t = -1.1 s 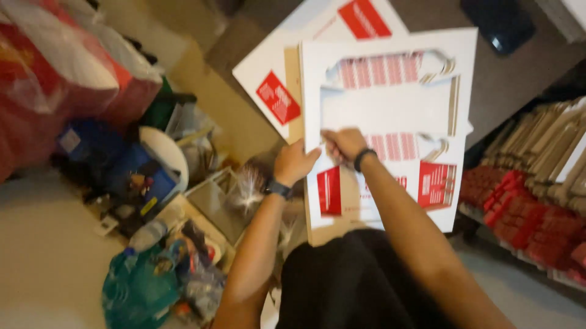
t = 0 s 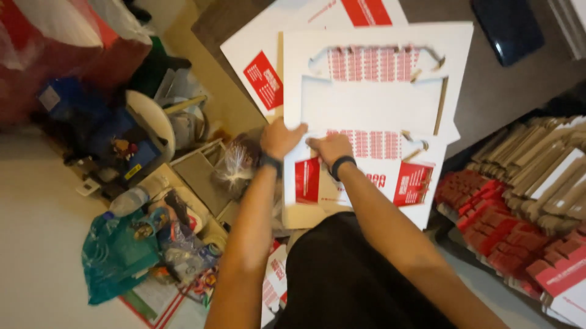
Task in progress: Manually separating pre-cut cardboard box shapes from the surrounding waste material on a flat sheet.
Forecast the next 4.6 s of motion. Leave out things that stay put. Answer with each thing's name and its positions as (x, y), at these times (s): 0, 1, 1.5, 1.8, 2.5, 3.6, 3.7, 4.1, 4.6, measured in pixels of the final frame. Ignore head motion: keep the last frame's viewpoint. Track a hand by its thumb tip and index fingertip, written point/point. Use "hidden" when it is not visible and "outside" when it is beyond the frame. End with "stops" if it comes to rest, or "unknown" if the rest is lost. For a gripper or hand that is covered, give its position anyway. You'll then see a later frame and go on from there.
white cardboard waste frames: (371, 123) (372, 120) (373, 117) (379, 123) (366, 132) (373, 129) (372, 130) (384, 137) (394, 138)
stack of red and white printed chicken box blanks: (371, 131) (373, 128) (374, 126) (365, 130) (371, 139) (369, 135) (367, 135) (371, 138) (356, 118)
left hand: (304, 129)/(291, 127) (310, 156)/(294, 150) (319, 152)/(305, 151) (335, 187)/(321, 178) (330, 167)/(306, 159) (310, 169)/(314, 134) (309, 169)/(314, 134) (300, 161)/(308, 114) (307, 140)/(313, 131)
right hand: (309, 146)/(317, 158) (319, 169)/(327, 173) (324, 165)/(327, 171) (333, 159)/(332, 161) (418, 170)/(433, 122) (433, 173)/(439, 138) (433, 174)/(439, 137) (465, 165)/(476, 119) (465, 175)/(471, 132)

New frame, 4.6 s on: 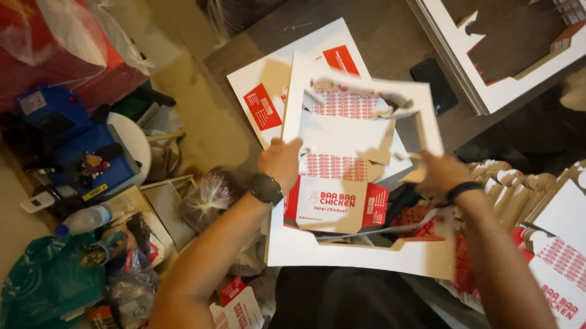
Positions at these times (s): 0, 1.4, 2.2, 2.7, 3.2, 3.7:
white cardboard waste frames: (362, 166) (493, 13) (482, 25) stops
stack of red and white printed chicken box blanks: (341, 160) (341, 160) (341, 160) (341, 160) (327, 148) (330, 153)
left hand: (293, 155)/(297, 150) (476, 37)/(474, 17) (471, 60)/(454, 37) (475, 60)/(459, 33) (337, 139)/(318, 130) (292, 188)/(274, 186)
right hand: (419, 193)/(419, 160) outside (546, 9)/outside (546, 12)/outside (517, 55)/(527, 33) (377, 187)/(399, 183)

